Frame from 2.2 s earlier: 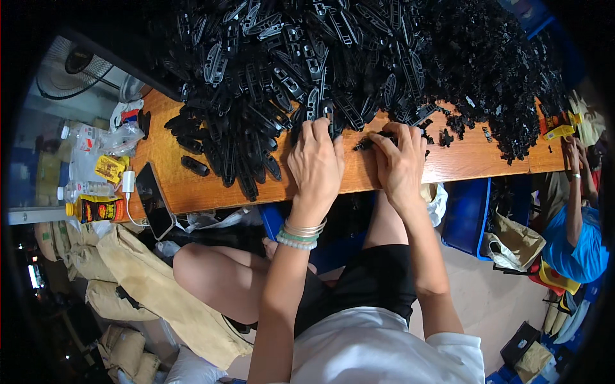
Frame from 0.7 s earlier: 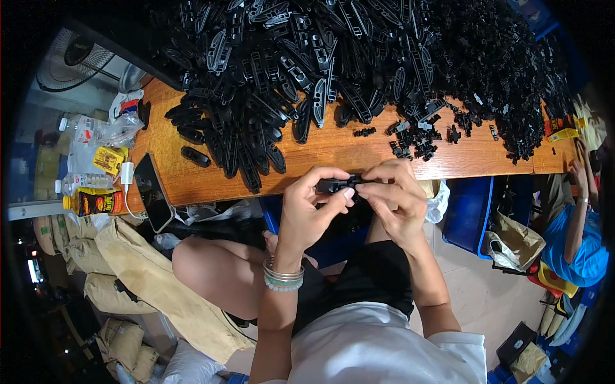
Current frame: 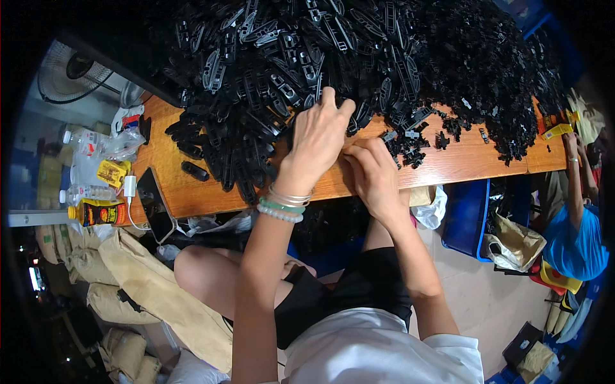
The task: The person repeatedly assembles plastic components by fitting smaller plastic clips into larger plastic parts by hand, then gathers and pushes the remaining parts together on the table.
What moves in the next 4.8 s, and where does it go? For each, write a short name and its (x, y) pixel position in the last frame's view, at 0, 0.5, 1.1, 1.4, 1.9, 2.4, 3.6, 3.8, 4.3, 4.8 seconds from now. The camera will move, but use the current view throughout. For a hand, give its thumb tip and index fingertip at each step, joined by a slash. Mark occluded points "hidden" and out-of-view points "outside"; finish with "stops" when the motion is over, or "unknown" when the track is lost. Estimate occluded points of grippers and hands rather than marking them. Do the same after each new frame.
black oblong plastic shell: (334, 155) (336, 187) (335, 204) hidden hidden hidden hidden hidden hidden hidden
black oblong plastic shell: hidden (335, 118) (335, 118) (335, 118) (330, 136) (328, 175) (339, 207) stops
small black plastic clip: (352, 162) (352, 184) hidden hidden hidden hidden hidden hidden hidden hidden
left hand: (334, 120)/(345, 104) (345, 197)/(337, 181) (343, 210)/(343, 198) (339, 195)/(338, 180) (332, 147)/(317, 135) (329, 183)/(319, 172) (348, 213)/(343, 195) (344, 213)/(342, 197) (347, 215)/(346, 197) (345, 213)/(346, 200)
right hand: (350, 159)/(347, 147) (363, 186)/(363, 174) (354, 208)/(355, 191) (402, 148)/(398, 138) (391, 135)/(390, 128) (383, 160)/(383, 153) (361, 201)/(359, 194) (364, 202)/(362, 196) (367, 205)/(368, 196) (355, 212)/(358, 192)

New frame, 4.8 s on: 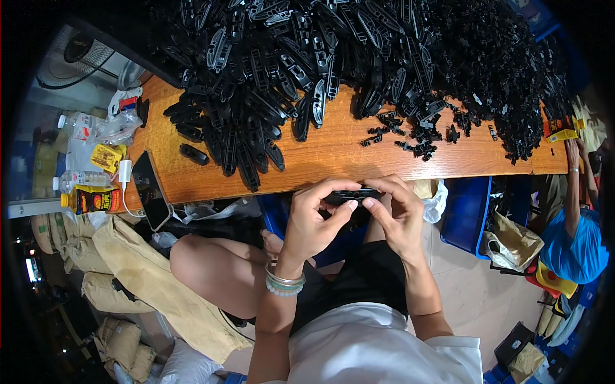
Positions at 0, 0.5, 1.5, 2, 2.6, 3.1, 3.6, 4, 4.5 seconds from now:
black oblong plastic shell: (302, 119) (311, 136) (334, 180) (346, 179) hidden hidden hidden hidden hidden
black oblong plastic shell: (318, 103) (318, 99) (325, 134) (325, 134) (331, 138) (347, 179) (346, 180) (345, 181) hidden
small black plastic clip: (372, 140) (369, 143) (353, 174) hidden hidden hidden hidden hidden hidden
small black plastic clip: hidden hidden (379, 134) (379, 134) (370, 155) (361, 174) (361, 176) hidden hidden
left hand: (354, 203)/(355, 189) (322, 115)/(305, 111) (350, 184)/(345, 169) (348, 190)/(344, 177) (333, 147)/(319, 136) (352, 187)/(345, 166) (349, 189)/(349, 169) (347, 187)/(346, 173) (316, 95)/(313, 90)
right hand: (363, 202)/(367, 182) (377, 148)/(376, 139) (368, 180)/(366, 171) (360, 193)/(362, 172) (376, 134)/(376, 125) (368, 181)/(367, 168) (371, 183)/(370, 169) (362, 190)/(361, 175) (395, 125)/(396, 118)

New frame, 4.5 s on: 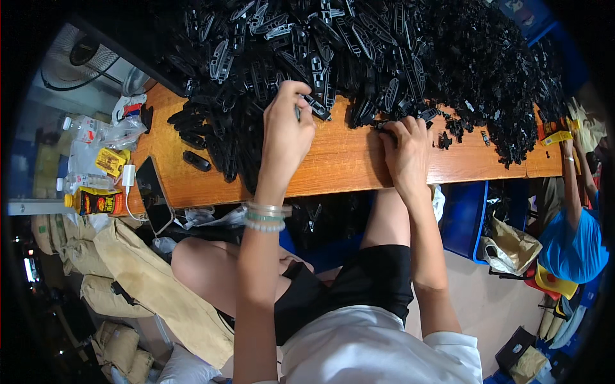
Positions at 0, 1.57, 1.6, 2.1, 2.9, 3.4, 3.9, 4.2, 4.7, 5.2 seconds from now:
black oblong plastic shell: (313, 105) (340, 197) (339, 197) (334, 216) hidden hidden hidden hidden hidden hidden
black oblong plastic shell: hidden hidden hidden hidden (347, 155) (344, 195) (350, 201) hidden hidden hidden
black oblong plastic shell: hidden hidden hidden hidden (351, 109) (351, 109) (351, 109) (345, 127) (333, 159) (340, 187)
small black plastic clip: (381, 128) (354, 194) (355, 195) hidden hidden hidden hidden hidden hidden hidden
small black plastic clip: hidden hidden hidden hidden (369, 158) (358, 194) hidden hidden hidden hidden
small black plastic clip: hidden hidden hidden hidden hidden (397, 153) (397, 153) (386, 149) (371, 161) (352, 185)
left hand: (311, 106)/(309, 101) (352, 202)/(347, 189) (351, 201)/(346, 189) (337, 217)/(337, 202) (352, 176)/(340, 158) (351, 202)/(348, 187) (345, 174)/(341, 183) (357, 122)/(347, 103) (344, 176)/(333, 163) (347, 196)/(336, 177)
right hand: (388, 133)/(389, 126) (368, 197)/(369, 187) (368, 197)/(368, 186) (359, 208)/(355, 194) (374, 168)/(372, 157) (367, 191)/(368, 185) (379, 183)/(384, 172) (391, 155)/(391, 144) (379, 169)/(377, 157) (362, 188)/(358, 177)

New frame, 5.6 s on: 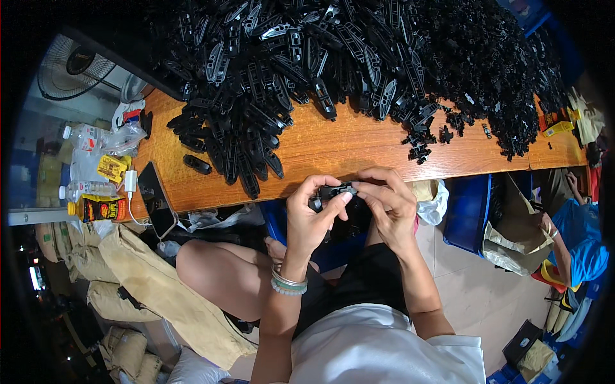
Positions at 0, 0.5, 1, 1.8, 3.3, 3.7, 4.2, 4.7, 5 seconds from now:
black oblong plastic shell: (333, 193) (329, 210) hidden hidden hidden hidden hidden hidden hidden
black oblong plastic shell: (325, 99) (325, 99) (322, 98) (346, 199) hidden hidden hidden hidden hidden
black oblong plastic shell: hidden hidden hidden hidden (356, 98) (344, 179) (338, 185) hidden hidden
small black plastic clip: hidden hidden (388, 150) (358, 193) hidden hidden hidden hidden hidden
small black plastic clip: hidden hidden hidden hidden (373, 151) (358, 175) hidden hidden hidden
left hand: (346, 196)/(339, 186) (332, 217)/(333, 200) (333, 109)/(312, 112) (352, 204)/(351, 186) (359, 114)/(347, 111) (341, 190)/(337, 175) (342, 189)/(334, 179) (352, 161)/(344, 148) (367, 105)/(352, 90)
right hand: (364, 190)/(360, 179) (376, 199)/(377, 189) (397, 155)/(399, 150) (365, 197)/(364, 186) (382, 158)/(382, 147) (367, 178)/(366, 168) (354, 194)/(355, 181) (407, 152)/(413, 149) (398, 149)/(397, 142)

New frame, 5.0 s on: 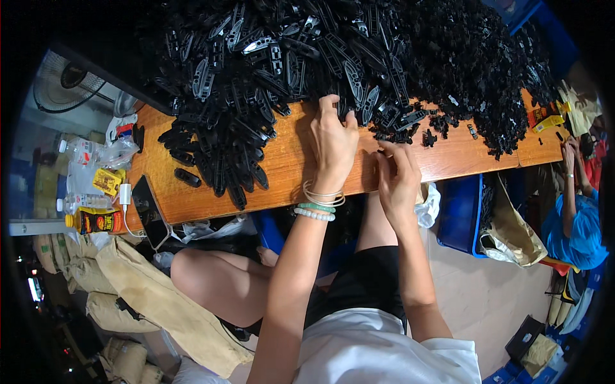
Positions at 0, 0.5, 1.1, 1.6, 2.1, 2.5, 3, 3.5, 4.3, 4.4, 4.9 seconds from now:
black oblong plastic shell: (341, 104) (348, 181) (346, 190) hidden hidden hidden hidden hidden hidden hidden hidden
black oblong plastic shell: hidden hidden hidden hidden (328, 132) (346, 148) (341, 168) (326, 187) hidden hidden hidden
black oblong plastic shell: hidden hidden hidden hidden hidden hidden hidden hidden (268, 170) (286, 177) (323, 190)
small black plastic clip: (383, 161) (359, 178) hidden hidden hidden hidden hidden hidden hidden hidden hidden
small black plastic clip: hidden hidden hidden (386, 147) (379, 149) (374, 148) (358, 164) hidden hidden hidden hidden
small black plastic clip: hidden hidden hidden hidden hidden (286, 136) (286, 136) (286, 136) (319, 151) (320, 160) (329, 185)
left hand: (351, 113)/(337, 99) (337, 193)/(338, 176) (349, 194)/(346, 181) (373, 117)/(360, 120) (337, 150)/(327, 147) (331, 144)/(334, 131) (349, 177)/(344, 165) (332, 190)/(331, 182) (265, 182)/(256, 175) (277, 187)/(271, 175) (319, 209)/(311, 189)
right hand: (383, 156)/(382, 148) (367, 184)/(365, 176) (360, 197)/(361, 182) (399, 155)/(400, 149) (386, 158)/(386, 147) (381, 157)/(381, 150) (369, 166)/(370, 158) (348, 192)/(348, 175) (326, 154)/(320, 146) (332, 163)/(323, 154) (340, 189)/(336, 181)

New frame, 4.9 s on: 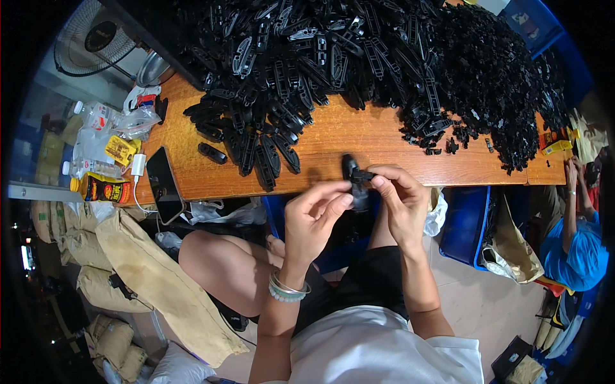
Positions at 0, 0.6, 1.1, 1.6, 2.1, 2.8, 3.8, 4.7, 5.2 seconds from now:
black oblong plastic shell: (354, 180) (342, 190) (353, 194) hidden hidden hidden hidden hidden hidden
black oblong plastic shell: hidden hidden hidden hidden (371, 151) (355, 186) hidden hidden hidden
small black plastic clip: (363, 176) (354, 188) hidden hidden hidden hidden hidden hidden hidden
small black plastic clip: hidden hidden hidden hidden (424, 160) (371, 183) hidden hidden hidden
small black plastic clip: hidden hidden hidden hidden hidden hidden (406, 139) (377, 185) hidden
left hand: (348, 199)/(342, 179) (347, 197)/(339, 183) (348, 157)/(346, 169) (411, 120)/(409, 107) (373, 156)/(367, 145) (368, 192)/(362, 181) (379, 113)/(375, 97) (372, 194)/(366, 172) (366, 197)/(367, 180)
right hand: (371, 181)/(368, 173) (371, 187)/(371, 179) (395, 186)/(398, 173) (423, 165)/(427, 160) (418, 168)/(426, 156) (385, 193)/(381, 183) (410, 153)/(413, 141) (384, 189)/(384, 176) (380, 197)/(379, 180)

